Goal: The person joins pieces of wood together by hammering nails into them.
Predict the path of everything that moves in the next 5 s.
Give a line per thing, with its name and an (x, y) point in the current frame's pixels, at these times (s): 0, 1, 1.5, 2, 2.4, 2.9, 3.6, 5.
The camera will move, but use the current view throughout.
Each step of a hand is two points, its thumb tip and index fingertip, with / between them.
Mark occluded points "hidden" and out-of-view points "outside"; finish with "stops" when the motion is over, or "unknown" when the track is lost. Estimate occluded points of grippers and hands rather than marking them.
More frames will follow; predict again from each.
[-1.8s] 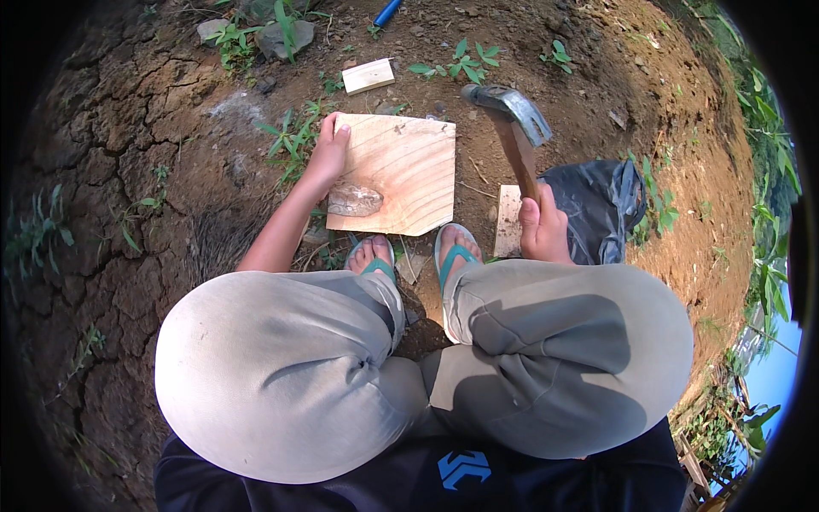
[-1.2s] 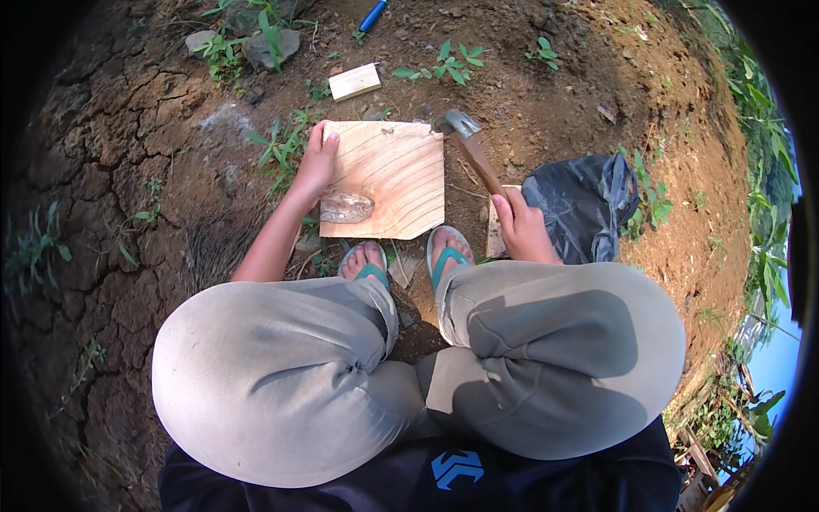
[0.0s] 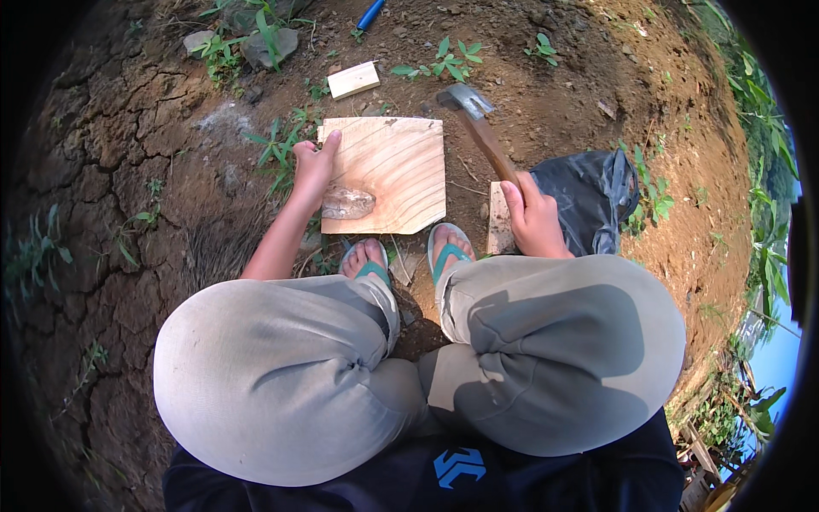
claw hammer with wooden handle: (488, 141) (533, 110) (479, 133) (462, 145) (471, 136) (464, 133) (468, 132) (468, 145)
left hand: (336, 131)/(311, 144) (336, 132)/(325, 152) (333, 132)/(327, 152) (334, 129)/(330, 147) (333, 131)/(329, 150) (335, 132)/(331, 150) stops
right hand: (508, 183)/(510, 180) (528, 167)/(530, 168) (495, 176)/(501, 180) (485, 182)/(492, 189) (491, 175)/(494, 179) (480, 175)/(485, 181) (488, 175)/(493, 179) (503, 182)/(506, 188)

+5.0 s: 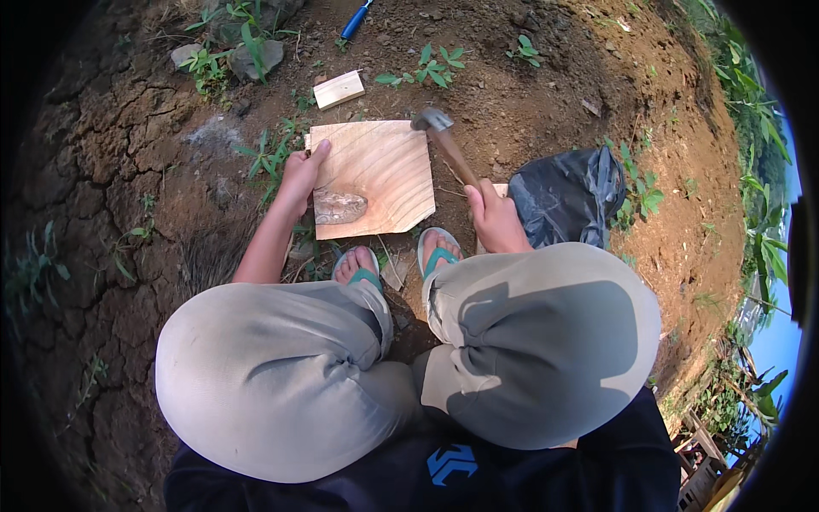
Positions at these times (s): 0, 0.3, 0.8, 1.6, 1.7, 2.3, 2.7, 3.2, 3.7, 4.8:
claw hammer with wooden handle: (452, 151) (458, 141) (476, 133) (401, 119) (402, 109) (438, 106) (427, 115) (465, 88) (429, 120) (445, 79)
square wooden board with a knot: (372, 178) (371, 180) (368, 185) (353, 167) (352, 163) (355, 160) (354, 162) stops
left hand: (329, 141)/(323, 156) (326, 145)/(321, 162) (318, 151)/(330, 169) (301, 143)/(318, 156) (307, 144)/(316, 154) (336, 162)/(327, 159) stops
right hand: (488, 185)/(490, 191) (473, 183)/(477, 189) (476, 182)/(485, 173) (400, 171)/(410, 147) (398, 164)/(408, 139) (448, 144)/(452, 146) (456, 161)/(460, 150) (458, 150)/(466, 138) (455, 159)/(462, 153) (463, 135)/(470, 128)

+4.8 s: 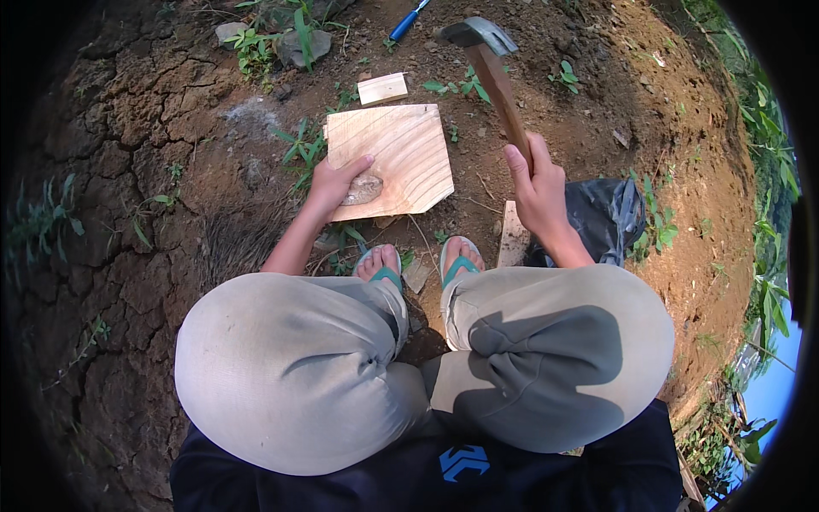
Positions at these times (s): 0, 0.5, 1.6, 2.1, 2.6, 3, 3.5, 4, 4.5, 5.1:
claw hammer with wooden handle: (499, 93) (484, 109) (494, 147) (470, 144) (474, 135) (482, 138) (489, 139) (485, 143) (478, 152) (482, 152)
square wooden board with a knot: (389, 161) (389, 158) (390, 169) (396, 173) (398, 169) (403, 174) stops
left hand: (373, 158)/(364, 151) (372, 156)/(364, 150) (371, 170)/(363, 161) (359, 181)/(343, 183) (342, 174)/(331, 137) (347, 167)/(340, 147) (339, 168)/(341, 146) (344, 145)/(347, 147) (345, 141)/(349, 144) (343, 136)/(346, 142)
right hand: (509, 151)/(515, 145) (495, 162)/(501, 158) (495, 196)/(504, 189) (450, 195)/(464, 187) (454, 190)/(468, 184) (461, 193)/(474, 187) (459, 191)/(474, 184) (457, 198)/(474, 189) (453, 206)/(470, 195) (453, 206)/(468, 197)

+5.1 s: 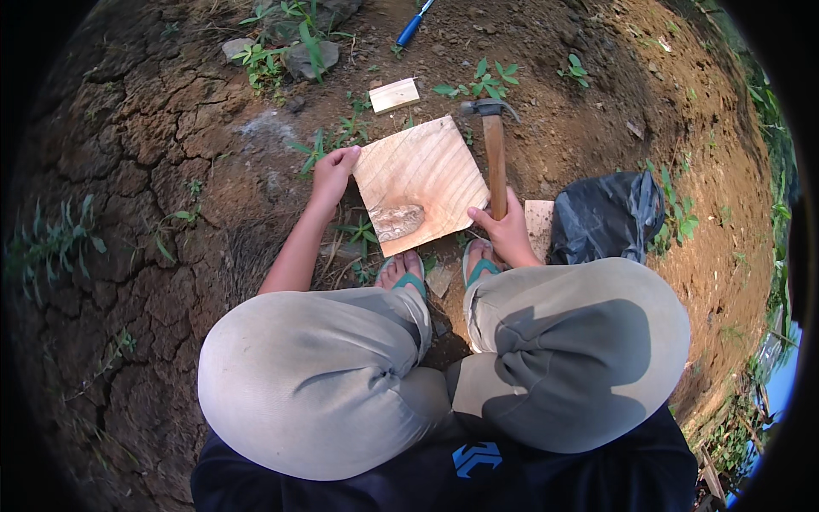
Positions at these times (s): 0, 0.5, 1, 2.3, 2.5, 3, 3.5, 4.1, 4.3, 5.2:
claw hammer with wooden handle: (494, 154) (490, 153) (485, 156) (552, 87) (552, 90) (550, 91) (555, 96) (456, 115) (481, 110) (447, 156)
left hand: (356, 147)/(359, 153) (352, 148)/(357, 152) (355, 153)/(359, 154) (333, 157)/(332, 149) (335, 158)/(336, 152) (379, 194)/(356, 193) (393, 185)/(385, 182) (402, 175)/(404, 172) (354, 166)/(351, 165) (371, 170)/(372, 161)
right hand: (469, 210)/(484, 200) (471, 208)/(482, 200) (472, 211)/(484, 199) (537, 127)/(550, 119) (536, 129)/(550, 121) (540, 132)/(552, 125) (541, 137)/(550, 137) (425, 177)/(447, 171) (452, 164)/(470, 165) (458, 202)/(464, 194)

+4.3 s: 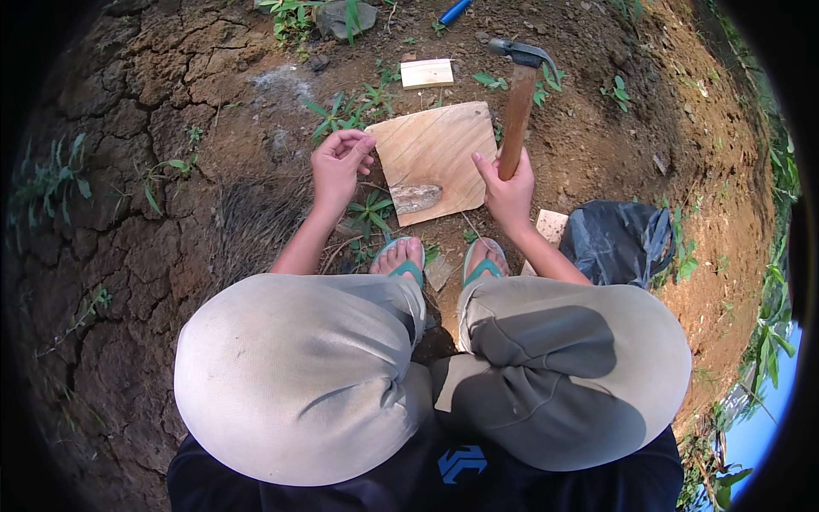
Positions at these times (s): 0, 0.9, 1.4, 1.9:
claw hammer with wooden handle: (518, 109) (473, 147) (473, 140) (464, 152)
left hand: (372, 138)/(368, 137) (389, 146)/(392, 137) (390, 138)/(394, 132) (397, 140)/(393, 130)
right hand: (476, 156)/(495, 161) (475, 197)/(481, 190) (476, 194)/(482, 186) (472, 204)/(477, 195)

